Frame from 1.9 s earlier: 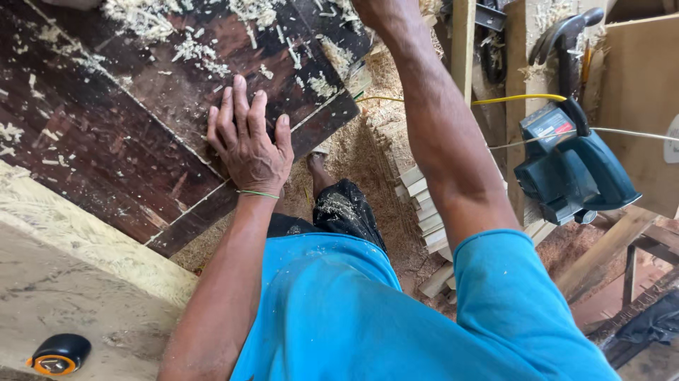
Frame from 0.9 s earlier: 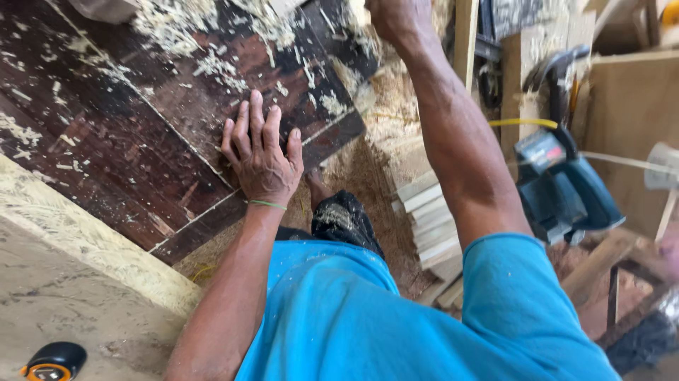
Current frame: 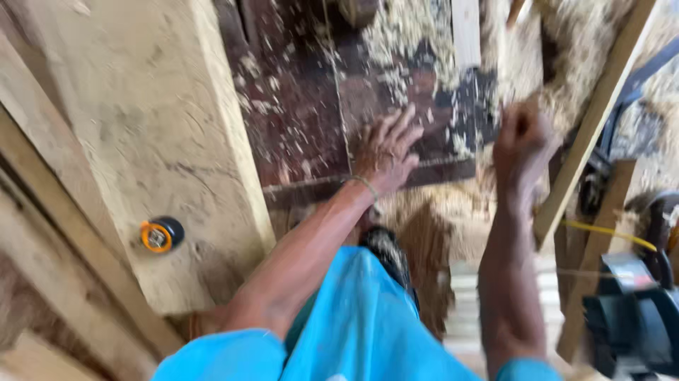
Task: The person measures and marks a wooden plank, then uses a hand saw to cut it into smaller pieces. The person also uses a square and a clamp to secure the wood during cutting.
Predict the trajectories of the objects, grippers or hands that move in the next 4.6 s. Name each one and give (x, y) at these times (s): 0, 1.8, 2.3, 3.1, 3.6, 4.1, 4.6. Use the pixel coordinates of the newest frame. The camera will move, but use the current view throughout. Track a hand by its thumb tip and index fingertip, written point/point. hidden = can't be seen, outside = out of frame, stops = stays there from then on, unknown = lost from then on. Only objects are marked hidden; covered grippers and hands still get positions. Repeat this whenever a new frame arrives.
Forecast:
black and orange tape measure: (161, 235) (617, 155) (616, 170) (613, 200) stops
wide thick pale wooden plank: (143, 122) (143, 122) (143, 122) (209, 147) (132, 204) outside outside
right hand: (510, 111)/(505, 129) (591, 164)/(619, 148) (377, 220)/(370, 217) (322, 238)/(321, 215) outside/(299, 290) outside unknown

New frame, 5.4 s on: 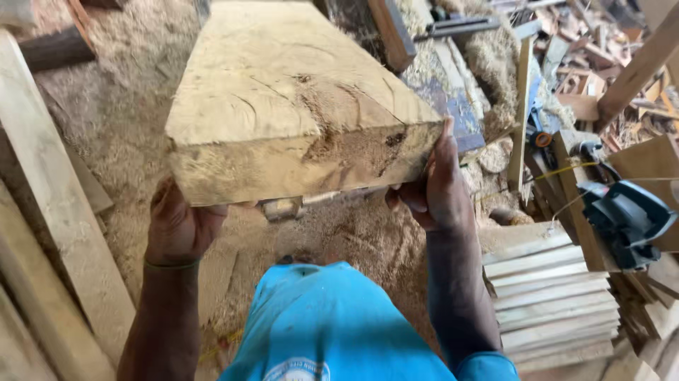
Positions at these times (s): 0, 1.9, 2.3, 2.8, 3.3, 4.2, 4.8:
wide thick pale wooden plank: (292, 74) (331, 149) (307, 155) (304, 161) (304, 169) (352, 192) (365, 206)
left hand: (182, 175)/(204, 161) (247, 87)/(229, 77) (206, 133)/(169, 115) (177, 140)/(180, 157) (168, 205)/(167, 231) (270, 328)/(290, 337) (286, 305)/(296, 304)
right hand: (452, 131)/(387, 126) (444, 245)/(432, 256) (460, 210)/(456, 231) (470, 188)/(462, 208) (481, 165)/(470, 160) (391, 218)/(372, 226) (417, 262)/(405, 251)

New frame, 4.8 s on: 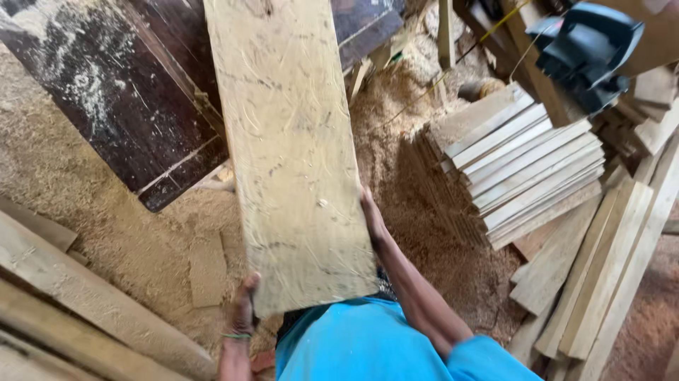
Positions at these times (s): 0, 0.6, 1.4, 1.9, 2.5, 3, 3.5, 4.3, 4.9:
wide thick pale wooden plank: (295, 143) (258, 193) (220, 148) (193, 117) (178, 93) (166, 73) (146, 50) (109, 26) (98, 10)
left hand: (249, 273)/(266, 265) (275, 342)/(287, 321) (247, 278)/(252, 256) (215, 240)/(224, 230) (198, 219)/(209, 209) (185, 199)/(189, 203) (167, 182)/(167, 187) (136, 144)/(144, 154) (120, 127)/(125, 135)
right hand: (363, 184)/(353, 174) (362, 249)/(356, 218) (336, 211)/(334, 190) (314, 181)/(310, 166) (300, 161)/(296, 148) (286, 143)/(280, 130) (269, 124)/(269, 117) (241, 92)/(242, 90) (222, 67)/(223, 66)

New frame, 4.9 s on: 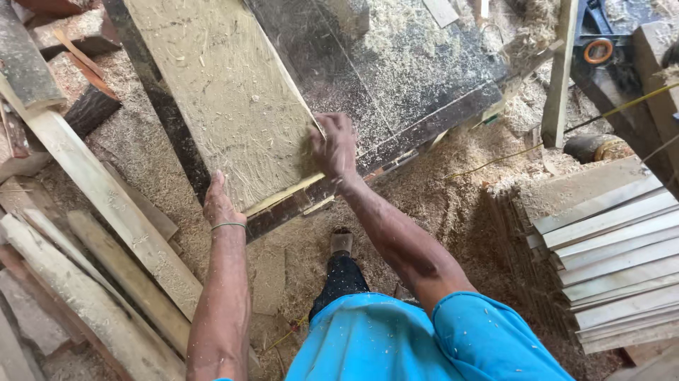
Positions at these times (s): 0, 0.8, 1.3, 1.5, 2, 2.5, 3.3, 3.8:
wide thick pale wooden plank: (217, 79) (205, 51) (196, 31) (193, 22) (186, 3) outside outside outside
left hand: (218, 173)/(221, 176) (204, 155)/(216, 153) (194, 135)/(205, 139) (191, 126)/(204, 127) (182, 107)/(193, 113) (172, 83)/(181, 91) (165, 67)/(174, 76) (156, 51)/(168, 60)
right hand: (309, 130)/(310, 126) (247, 150)/(248, 133) (241, 130)/(239, 114) (238, 122)/(237, 107) (232, 100)/(229, 87) (216, 72)/(218, 66) (204, 49)/(209, 49) (193, 33)/(201, 36)

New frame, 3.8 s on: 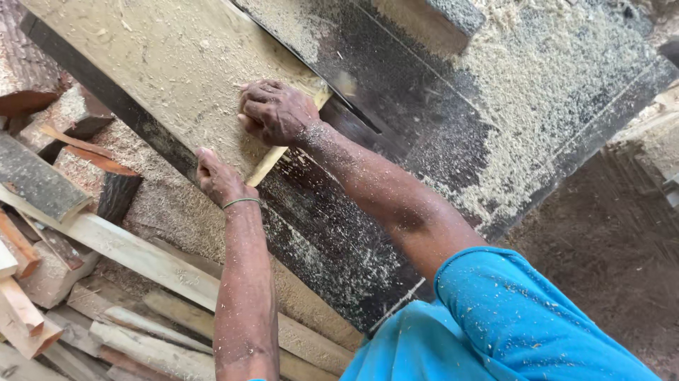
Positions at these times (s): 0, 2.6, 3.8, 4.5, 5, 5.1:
wide thick pale wooden plank: (170, 51) (379, 207) (508, 254) (515, 199) (478, 170) (471, 164)
left hand: (198, 151)/(208, 150) (391, 243)/(358, 247) (437, 257)/(396, 253) (421, 194)/(390, 178) (390, 169)/(357, 157) (383, 164)/(350, 152)

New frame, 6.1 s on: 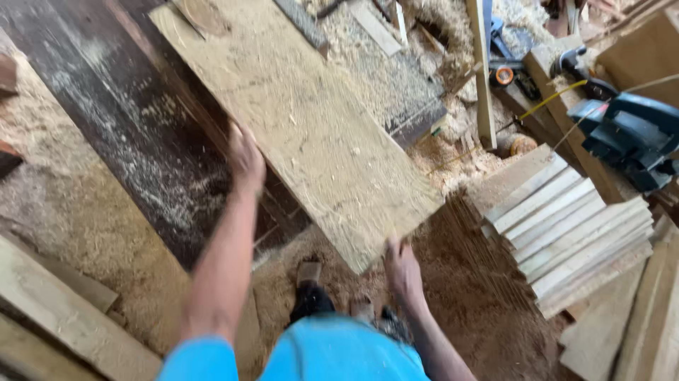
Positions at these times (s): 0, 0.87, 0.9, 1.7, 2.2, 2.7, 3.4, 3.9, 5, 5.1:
wide thick pale wooden plank: (295, 119) (277, 91) (276, 91) (276, 83) (269, 79) (260, 67) (252, 58) (247, 50) (232, 30) (231, 31)
left hand: (242, 119)/(228, 110) (237, 118)/(221, 110) (238, 119)/(221, 111) (318, 224)/(286, 178) (292, 188)/(286, 161) (292, 183)/(274, 147) (273, 160)/(256, 121) (270, 154)/(250, 113) (269, 140)/(231, 91) (269, 140)/(229, 90)
right hand: (385, 240)/(388, 237) (346, 218)/(344, 229) (346, 217)/(344, 229) (332, 194)/(330, 206) (342, 180)/(350, 175) (342, 157)/(329, 130) (327, 135)/(314, 110) (324, 126)/(310, 102) (309, 106)/(291, 80) (309, 106)/(291, 80)

